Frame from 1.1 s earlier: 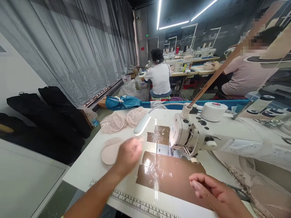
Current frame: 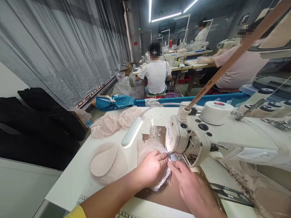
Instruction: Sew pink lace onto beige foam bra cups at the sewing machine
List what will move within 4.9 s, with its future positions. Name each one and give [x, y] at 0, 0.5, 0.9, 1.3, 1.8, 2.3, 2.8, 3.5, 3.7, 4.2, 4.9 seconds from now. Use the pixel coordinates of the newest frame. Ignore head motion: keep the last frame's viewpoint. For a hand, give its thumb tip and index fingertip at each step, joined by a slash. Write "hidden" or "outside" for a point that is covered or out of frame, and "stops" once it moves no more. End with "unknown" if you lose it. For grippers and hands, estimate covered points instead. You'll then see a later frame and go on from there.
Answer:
beige foam bra cup with pink lace: [154, 163] [154, 162] [152, 158] [157, 200] [157, 200] [159, 198] [162, 194] [150, 174] [149, 173] [152, 177] [148, 170]
left hand: [167, 165]/[171, 164] [165, 162]/[170, 158] [161, 161]/[164, 150] [160, 188]/[168, 188] [164, 171]/[155, 165] [158, 170]/[161, 169] [163, 174]/[170, 162] [166, 176]/[165, 174] [164, 173]/[161, 178] [157, 162]/[157, 168] [164, 190]/[165, 188]
right hand: [186, 174]/[169, 163] [185, 175]/[169, 163] [185, 174]/[170, 164] [182, 178]/[169, 174] [181, 180]/[172, 181] [184, 180]/[175, 182] [184, 174]/[171, 167] [184, 175]/[174, 170] [182, 179]/[170, 176] [181, 179]/[173, 180] [190, 191]/[180, 189]

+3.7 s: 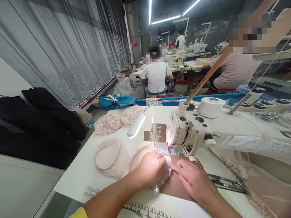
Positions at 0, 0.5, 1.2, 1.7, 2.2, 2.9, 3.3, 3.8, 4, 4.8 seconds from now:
beige foam bra cup with pink lace: [151, 167] [154, 169] [150, 163] [151, 165] [152, 164] [151, 164] [151, 165] [152, 158] [152, 153] [149, 146]
left hand: [165, 166]/[162, 170] [159, 156]/[158, 161] [166, 180]/[166, 179] [164, 175]/[163, 178] [164, 180]/[170, 178] [163, 179]/[172, 176] [165, 173]/[169, 166] [161, 164]/[169, 155] [160, 160]/[168, 151] [161, 155]/[169, 151]
right hand: [181, 170]/[171, 168] [181, 170]/[174, 172] [189, 180]/[180, 180] [186, 185]/[175, 177] [189, 190]/[174, 185] [187, 184]/[174, 176] [187, 185]/[174, 179] [185, 174]/[173, 172] [184, 170]/[172, 167] [185, 164]/[172, 155]

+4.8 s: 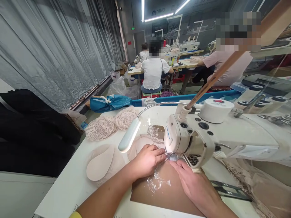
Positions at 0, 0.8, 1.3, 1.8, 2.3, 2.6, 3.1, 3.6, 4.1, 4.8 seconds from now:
beige foam bra cup with pink lace: [146, 151] [145, 150] [147, 157] [151, 176] [155, 184] [155, 184] [155, 181] stops
left hand: [159, 162]/[168, 157] [159, 162]/[166, 156] [157, 161]/[159, 155] [159, 164]/[161, 161] [164, 176]/[159, 156] [160, 171]/[152, 162] [151, 149]/[151, 149] [147, 149]/[145, 153] [147, 149]/[147, 150] [158, 174]/[160, 175]
right hand: [185, 171]/[171, 161] [186, 171]/[175, 165] [182, 171]/[174, 164] [178, 173]/[167, 166] [178, 174]/[167, 170] [178, 174]/[168, 170] [175, 170]/[165, 159] [174, 166]/[165, 156] [177, 170]/[164, 157] [181, 184]/[171, 183]

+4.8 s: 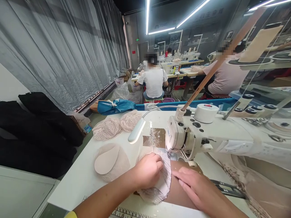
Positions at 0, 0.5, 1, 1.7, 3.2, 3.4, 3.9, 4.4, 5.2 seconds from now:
beige foam bra cup with pink lace: [156, 176] [154, 176] [155, 171] [156, 165] [156, 168] [157, 168] [156, 169] [156, 169] [155, 164]
left hand: [159, 171]/[161, 171] [166, 172]/[171, 164] [165, 171]/[170, 161] [164, 164]/[166, 156] [163, 150]/[158, 149] [164, 152]/[161, 153] [164, 153]/[161, 155] [158, 149]/[160, 149] [166, 168]/[165, 169]
right hand: [181, 180]/[172, 179] [182, 175]/[169, 167] [181, 171]/[169, 163] [180, 171]/[169, 164] [175, 176]/[168, 171] [176, 176]/[168, 170] [175, 175]/[168, 170] [176, 175]/[168, 171] [173, 180]/[168, 181]

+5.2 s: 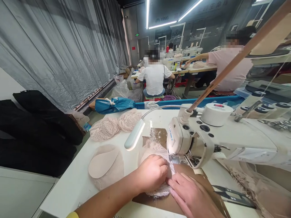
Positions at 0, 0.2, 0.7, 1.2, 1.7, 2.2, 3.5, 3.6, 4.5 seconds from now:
beige foam bra cup with pink lace: [156, 168] [155, 165] [155, 165] [155, 162] [154, 160] [153, 160] [153, 160] stops
left hand: [168, 172]/[166, 174] [163, 170]/[161, 171] [165, 175]/[172, 167] [166, 171]/[172, 164] [164, 168]/[168, 160] [169, 180]/[171, 173] [163, 171]/[161, 173] [163, 171]/[161, 173] [167, 173]/[171, 164]
right hand: [175, 187]/[170, 187] [178, 184]/[170, 183] [184, 175]/[171, 166] [182, 175]/[171, 166] [182, 173]/[171, 165] [183, 175]/[171, 167] [183, 177]/[173, 170] [183, 177]/[172, 170] [184, 174]/[172, 164]

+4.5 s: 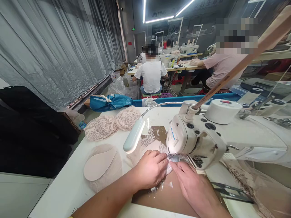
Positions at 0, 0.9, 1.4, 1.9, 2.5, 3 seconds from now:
beige foam bra cup with pink lace: [150, 157] [150, 157] [149, 158] [147, 155] [141, 149] [138, 148]
left hand: [167, 173]/[171, 163] [167, 182]/[168, 178] [167, 176]/[170, 173] [165, 166]/[168, 161] [157, 155]/[158, 148] [116, 148]/[111, 139]
right hand: [184, 172]/[171, 162] [181, 177]/[170, 174] [182, 178]/[170, 169] [180, 173]/[169, 164] [179, 175]/[170, 167] [179, 176]/[171, 168]

